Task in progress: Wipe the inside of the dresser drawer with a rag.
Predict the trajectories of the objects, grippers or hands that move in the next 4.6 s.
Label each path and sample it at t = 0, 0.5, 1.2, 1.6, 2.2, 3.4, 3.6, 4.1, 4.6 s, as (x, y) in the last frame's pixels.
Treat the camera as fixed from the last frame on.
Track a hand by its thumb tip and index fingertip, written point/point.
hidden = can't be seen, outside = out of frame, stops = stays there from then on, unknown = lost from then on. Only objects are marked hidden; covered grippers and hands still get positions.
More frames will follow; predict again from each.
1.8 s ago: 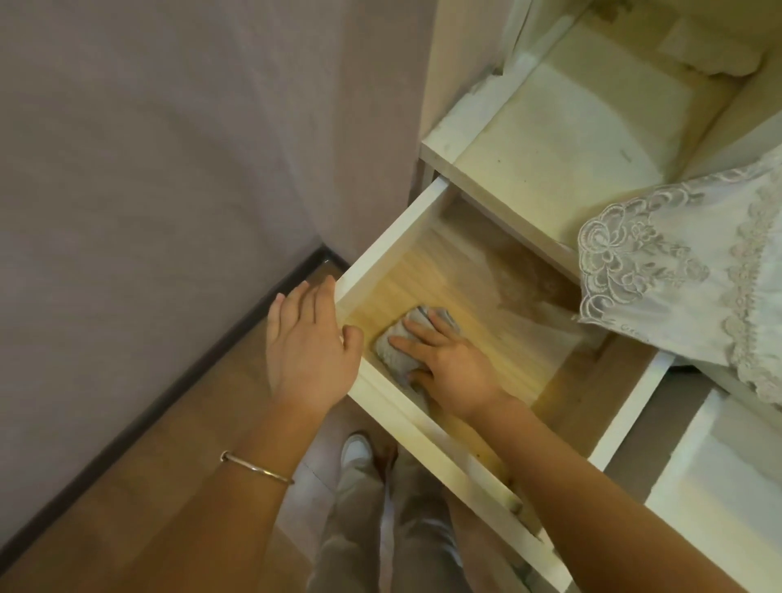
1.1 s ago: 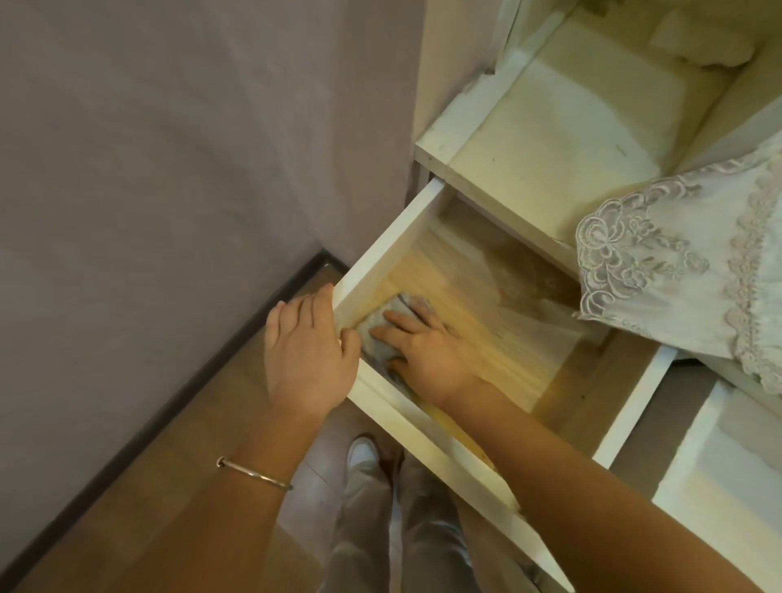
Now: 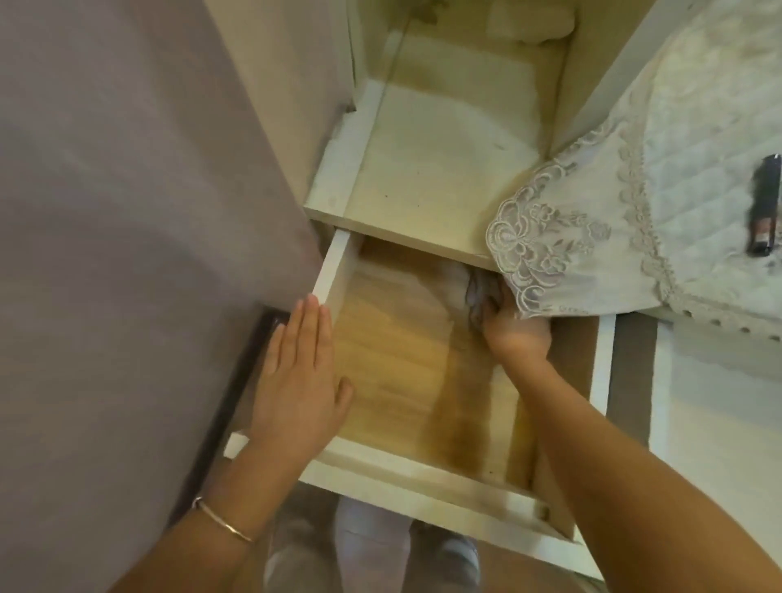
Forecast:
gray rag: (484, 297) (486, 340) (503, 374) (509, 383) (340, 397) (378, 445) (370, 443) (334, 406) (366, 267)
left hand: (348, 382)/(317, 303) (372, 319)/(375, 274) (361, 330)/(364, 311) (371, 328)/(384, 308) (372, 322)/(382, 306) (323, 370)/(314, 308) (322, 371)/(314, 310) (320, 330)/(311, 283) (311, 333)/(305, 283)
right hand: (493, 297)/(505, 288) (472, 350)/(503, 323) (484, 372)/(516, 364) (492, 382)/(522, 372) (356, 407)/(368, 378) (380, 459)/(377, 427) (367, 456)/(371, 422) (329, 412)/(330, 394) (369, 246)/(371, 240)

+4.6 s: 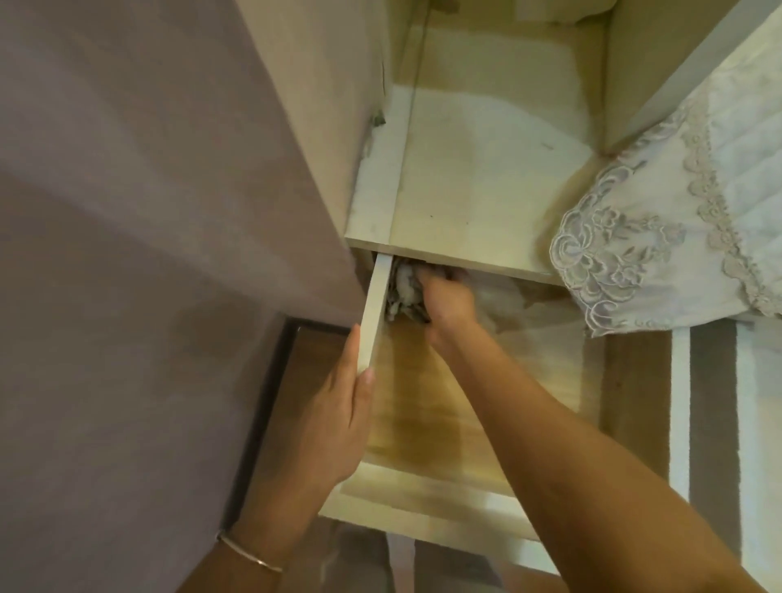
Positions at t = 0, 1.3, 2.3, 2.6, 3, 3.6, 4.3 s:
gray rag: (411, 290) (422, 384) (433, 278) (460, 301) (599, 347) (598, 401) (610, 436)
left hand: (373, 378)/(357, 321) (388, 321)/(370, 276) (384, 323)/(366, 273) (385, 324)/(369, 276) (386, 328)/(367, 280) (507, 452)/(473, 399) (497, 462)/(460, 421)
right hand: (411, 266)/(414, 261) (423, 373)/(425, 365) (434, 266)/(451, 266) (458, 301)/(470, 287) (614, 372)/(605, 335) (623, 402)/(598, 382) (623, 428)/(602, 413)

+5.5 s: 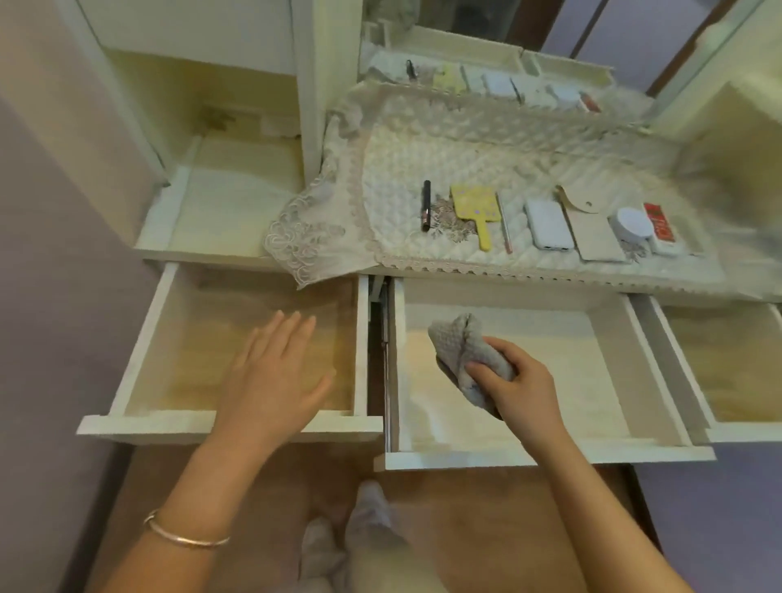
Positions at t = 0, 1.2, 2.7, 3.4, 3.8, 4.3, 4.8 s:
gray rag: (468, 358) (460, 354) (423, 355) (453, 360) (444, 414) (446, 411) (472, 406)
left hand: (338, 362)/(312, 306) (450, 411)/(400, 405) (450, 421)/(401, 409) (445, 422)/(397, 414) (451, 425)/(401, 416) (450, 426)/(405, 417) (483, 415)/(435, 418)
right hand: (470, 364)/(470, 343) (463, 374)/(455, 353) (438, 359)/(420, 352) (463, 366)/(447, 358) (465, 426)/(441, 425) (463, 422)/(442, 422) (488, 416)/(467, 414)

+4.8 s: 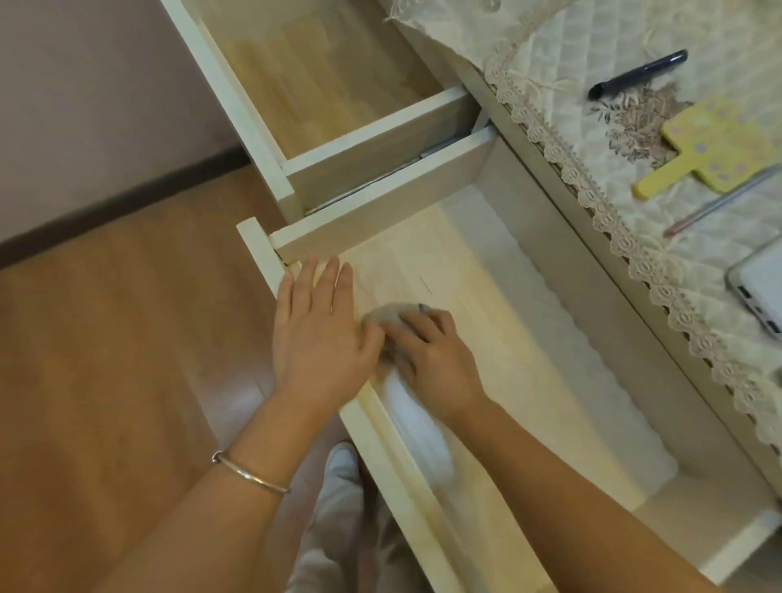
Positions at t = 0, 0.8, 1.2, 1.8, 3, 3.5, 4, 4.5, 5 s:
gray rag: (397, 325) (464, 302) (492, 303) (469, 240) (533, 340) (580, 380) (598, 411) (606, 436) (523, 523)
left hand: (373, 314)/(340, 268) (375, 305)/(348, 255) (395, 324)/(367, 277) (394, 331)/(367, 299) (398, 336)/(384, 298) (399, 337)/(386, 305) (394, 336)/(387, 309) (428, 371)/(420, 314) (420, 365)/(415, 320)
right hand: (396, 350)/(386, 327) (468, 324)/(461, 292) (497, 321)/(490, 294) (476, 246)/(472, 219) (527, 359)/(532, 338) (574, 397)/(583, 374) (599, 431)/(605, 410) (617, 462)/(624, 436) (526, 547)/(531, 503)

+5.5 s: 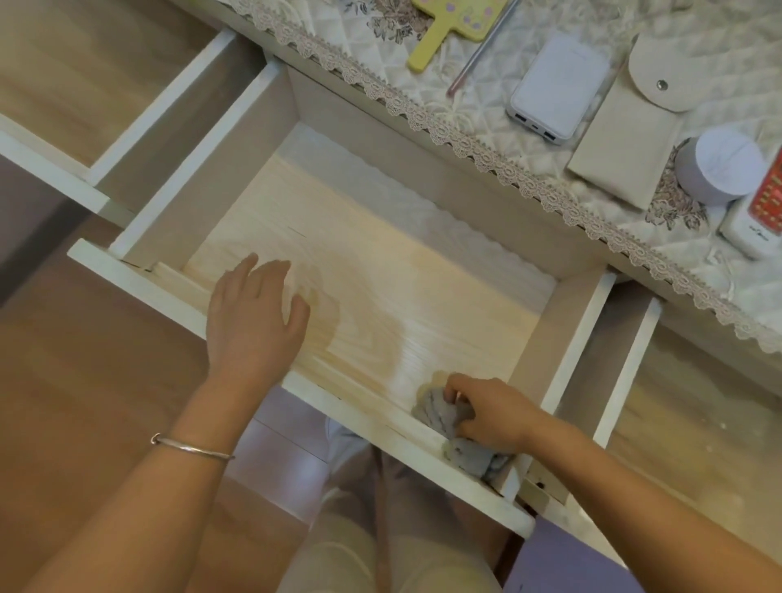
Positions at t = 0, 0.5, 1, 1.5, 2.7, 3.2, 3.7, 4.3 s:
gray rag: (457, 428) (302, 335) (332, 357) (211, 284) (395, 398) (195, 260) (287, 130) (264, 142)
left hand: (294, 296)/(279, 266) (237, 294)/(207, 264) (171, 282)/(118, 245) (170, 279)/(121, 241) (215, 282)/(168, 243) (213, 165)/(207, 127) (218, 173)/(206, 121) (231, 186)/(204, 124)
right hand: (457, 418)/(447, 400) (286, 337)/(284, 308) (330, 371)/(321, 345) (205, 290)/(204, 265) (405, 414)/(395, 401) (184, 243)/(191, 228) (282, 113)/(308, 108) (257, 127)/(281, 117)

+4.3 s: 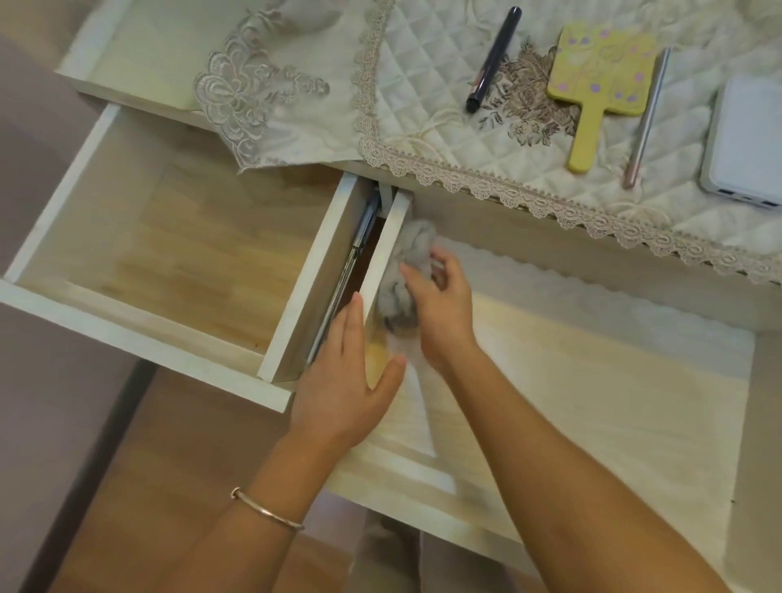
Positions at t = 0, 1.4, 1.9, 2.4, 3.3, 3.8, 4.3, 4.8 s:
gray rag: (407, 276) (563, 267) (454, 245) (548, 277) (644, 312) (741, 335) (737, 332) (633, 296)
left hand: (406, 348)/(357, 284) (403, 253)/(398, 208) (398, 249)/(399, 206) (393, 257)/(395, 210) (383, 291)/(379, 231) stops
right hand: (400, 265)/(416, 245) (571, 259)/(596, 272) (449, 240)/(469, 230) (566, 277)/(584, 278) (664, 313)/(684, 306) (769, 344)/outside (756, 347)/(773, 340) (643, 296)/(671, 294)

